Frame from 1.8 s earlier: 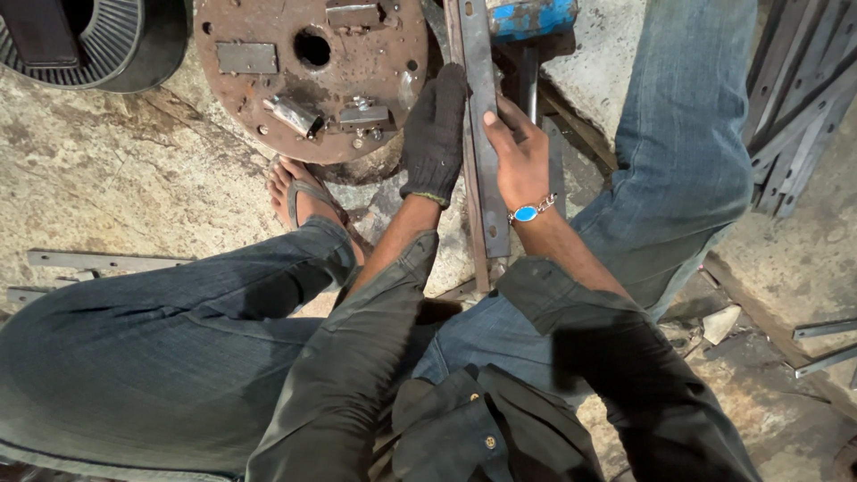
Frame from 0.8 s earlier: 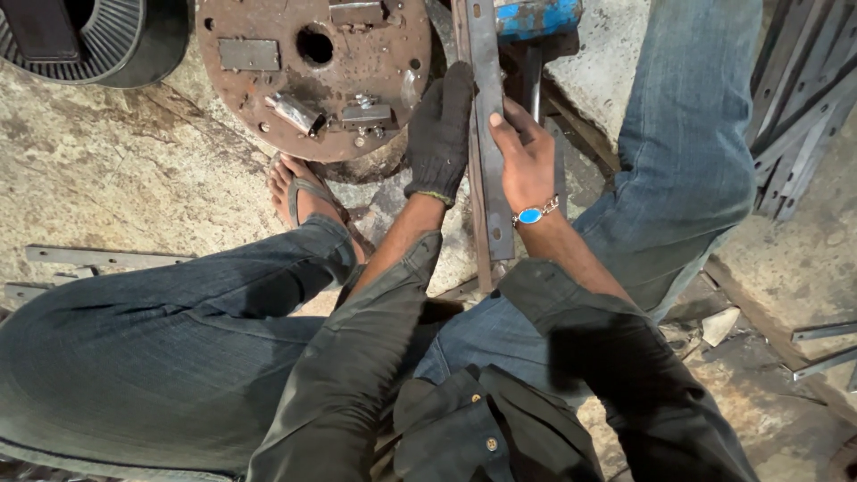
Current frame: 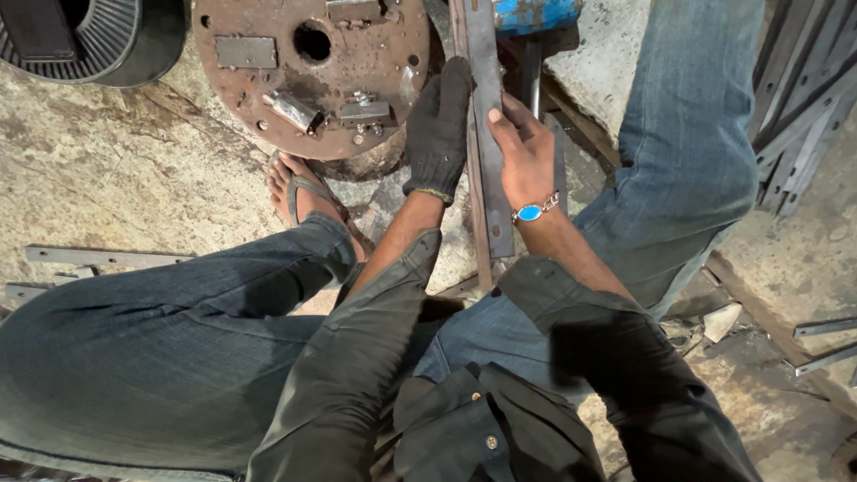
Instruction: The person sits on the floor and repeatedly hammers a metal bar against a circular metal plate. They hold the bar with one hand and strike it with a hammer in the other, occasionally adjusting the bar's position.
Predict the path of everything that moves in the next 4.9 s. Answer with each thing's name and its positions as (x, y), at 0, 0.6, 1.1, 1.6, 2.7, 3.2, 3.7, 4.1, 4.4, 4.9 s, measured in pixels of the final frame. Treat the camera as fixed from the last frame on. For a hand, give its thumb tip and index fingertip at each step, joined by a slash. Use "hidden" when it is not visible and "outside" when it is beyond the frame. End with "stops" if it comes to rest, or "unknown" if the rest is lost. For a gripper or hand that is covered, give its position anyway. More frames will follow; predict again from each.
flat grey metal bar with holes: (487, 115) (488, 115) (488, 115) (508, 101) (425, 52) (449, 41) (496, 70) (460, 101) (424, 96) (372, 77)
long rusty metal rod: (471, 131) (472, 131) (472, 132) (482, 120) (434, 82) (433, 70) (419, 85) (442, 154) (444, 148) (444, 148)
left hand: (457, 70)/(468, 77) (457, 70)/(467, 70) (458, 72)/(468, 78) (476, 84)/(455, 57) (408, 72)/(372, 36) (412, 74)/(399, 39) (435, 86)/(424, 92) (458, 159)/(441, 165) (452, 149)/(443, 121) (356, 123)/(347, 119)
right hand: (493, 115)/(495, 95) (493, 115)/(494, 95) (491, 115)/(493, 96) (516, 96)/(516, 67) (453, 92)/outside (484, 88)/(467, 11) (496, 81)/(497, 39) (484, 124)/(488, 103) (460, 89)/(435, 73) (386, 59)/(372, 41)

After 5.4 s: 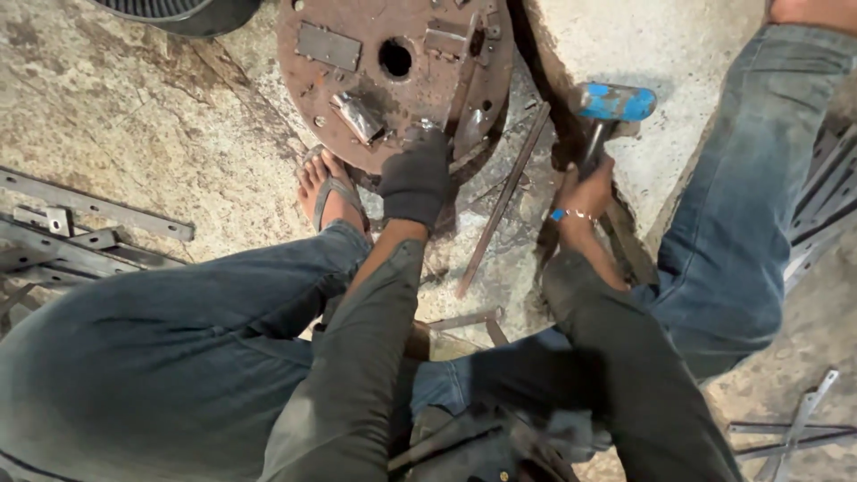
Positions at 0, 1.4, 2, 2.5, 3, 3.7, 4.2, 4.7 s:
flat grey metal bar with holes: (459, 100) (467, 95) (472, 91) (488, 73) (477, 87) (472, 96) (482, 80) (474, 61)
blue-headed hammer: (600, 134) (515, 79) (499, 90) (523, 62) (499, 78) (503, 89) (494, 83) (519, 78)
left hand: (435, 149)/(432, 144) (441, 166)/(442, 160) (456, 139)/(450, 130) (467, 104)/(466, 102) (463, 154)/(455, 141) (454, 152)/(443, 147) (466, 120)/(464, 116) (463, 122)/(457, 115)
right hand: (568, 163)/(604, 151) (519, 108)/(550, 105) (516, 111)/(544, 108) (530, 100)/(555, 106) (519, 105)/(549, 93) (519, 115)/(540, 115) (521, 116)/(547, 128) (537, 120)/(552, 133)

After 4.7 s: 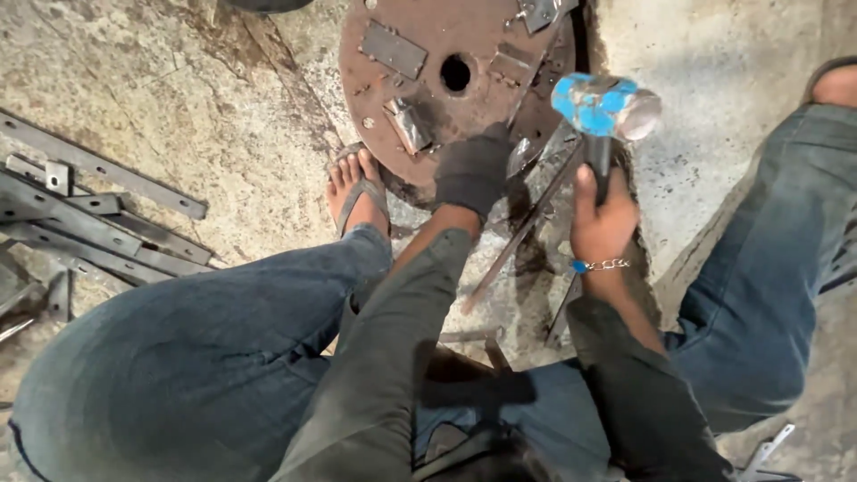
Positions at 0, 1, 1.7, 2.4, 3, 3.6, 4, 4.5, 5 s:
flat grey metal bar with holes: (524, 96) (518, 111) (514, 101) (507, 123) (510, 97) (520, 88) (520, 102) (498, 123) (532, 191)
blue-headed hammer: (599, 139) (590, 129) (595, 114) (568, 113) (571, 114) (596, 87) (578, 102) (638, 137) (614, 173)
left hand: (499, 152)/(495, 144) (488, 167)/(482, 157) (484, 169)/(483, 156) (472, 177)/(465, 161) (478, 149)/(476, 145) (491, 161)/(488, 146) (491, 170)/(481, 159) (477, 189)/(466, 175) (524, 227)/(518, 217)
right hand: (581, 170)/(589, 183) (566, 178)/(582, 189) (558, 158)/(577, 164) (548, 153)/(588, 134) (547, 153)/(570, 161) (569, 132)/(585, 150) (568, 136)/(590, 135) (629, 181)/(641, 191) (601, 192)/(587, 199)

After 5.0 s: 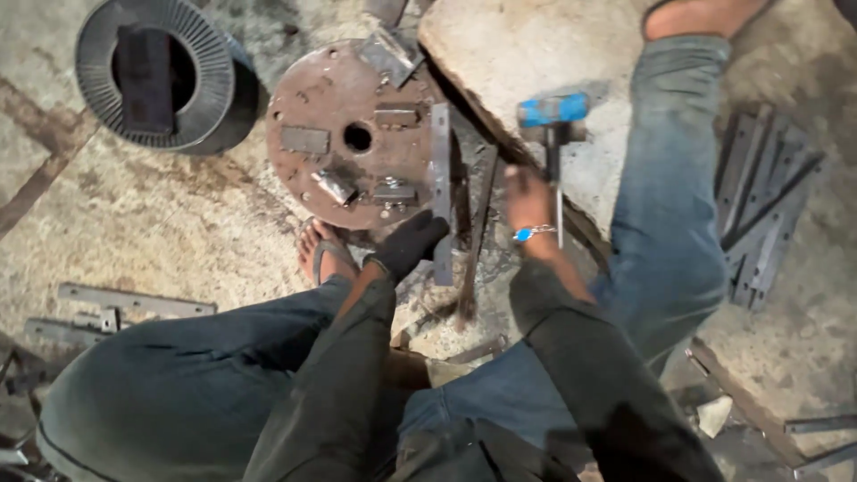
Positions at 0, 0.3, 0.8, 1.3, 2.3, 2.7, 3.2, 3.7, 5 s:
flat grey metal bar with holes: (441, 191) (502, 187) (565, 189) (550, 199) (524, 219) (529, 216) stops
long rusty metal rod: (479, 230) (479, 230) (491, 221) (475, 236) (503, 196) stops
left hand: (443, 221)/(446, 218) (503, 223)/(514, 228) (518, 224)/(494, 221) (495, 239)/(473, 238) (511, 190)/(514, 188) (515, 189)/(517, 186) (520, 187)/(520, 184) (513, 189)/(512, 182) (512, 187)/(512, 178)
right hand: (506, 170)/(508, 182) (508, 174)/(489, 193) (561, 187)/(570, 181) (549, 198)/(556, 189) (525, 213)/(527, 210) (528, 211)/(532, 204) (534, 210)/(532, 202) (532, 209)/(533, 201) (529, 208)/(527, 203)

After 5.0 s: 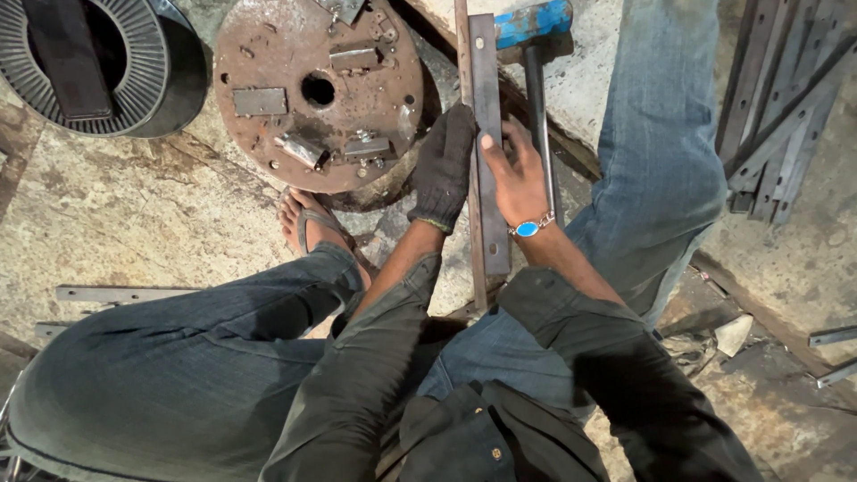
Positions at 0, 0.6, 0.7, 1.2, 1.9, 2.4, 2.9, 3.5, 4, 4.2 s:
flat grey metal bar with holes: (489, 145) (491, 145) (491, 145) (491, 143) (489, 143) (462, 99) (437, 103) (352, 75) (365, 61) (361, 55)
long rusty metal rod: (471, 137) (473, 137) (473, 137) (472, 136) (469, 135) (439, 188) (431, 182) stops
blue-headed hammer: (534, 80) (534, 80) (534, 80) (534, 80) (534, 80) (534, 80) (534, 80) (529, 52) (431, 51) (400, 48)
left hand: (464, 117)/(468, 107) (465, 117)/(467, 107) (465, 120)/(467, 110) (465, 114)/(467, 106) (460, 118)/(467, 113) (446, 192)/(429, 196) (402, 139)/(392, 129) (369, 127)/(351, 128) (374, 109)/(361, 110) (362, 97)/(358, 98)
right hand: (485, 138)/(487, 134) (483, 139)/(484, 135) (483, 140)/(483, 136) (483, 138)/(484, 135) (486, 138)/(485, 135) (464, 160)/(475, 122) (433, 116)/(420, 111) (507, 99)/(532, 79) (419, 68)/(446, 78) (392, 65)/(425, 58)

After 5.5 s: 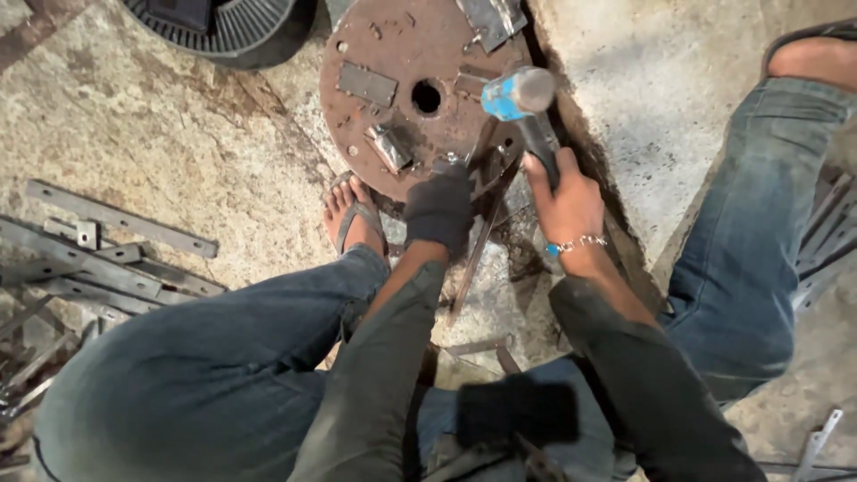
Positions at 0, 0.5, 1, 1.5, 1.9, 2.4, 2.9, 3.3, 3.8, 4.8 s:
flat grey metal bar with holes: (483, 137) (487, 120) (485, 125) (475, 154) (481, 134) (484, 136) (471, 129) (531, 206) (664, 251) (563, 160)
long rusty metal rod: (481, 241) (481, 241) (481, 241) (481, 241) (481, 241) (481, 241) (481, 241) (481, 241) (488, 247) (525, 134)
blue-headed hammer: (530, 123) (531, 123) (548, 120) (524, 131) (544, 134) (528, 128) (639, 161) (645, 184) stops
left hand: (463, 196)/(456, 180) (470, 159)/(467, 159) (472, 173)/(461, 171) (455, 223)/(445, 210) (454, 192)/(440, 178) (475, 194)/(461, 180) (475, 192)/(452, 181) (539, 223)/(533, 232) (528, 270)/(499, 256) (531, 209)/(516, 191)
right hand: (526, 159)/(551, 168) (532, 159)/(552, 160) (537, 150)/(559, 152) (523, 164)/(550, 164) (536, 166)/(558, 176) (527, 156)/(555, 149) (620, 199)/(642, 192) (570, 190)/(563, 193) (665, 264)/(646, 251) (560, 174)/(571, 163)

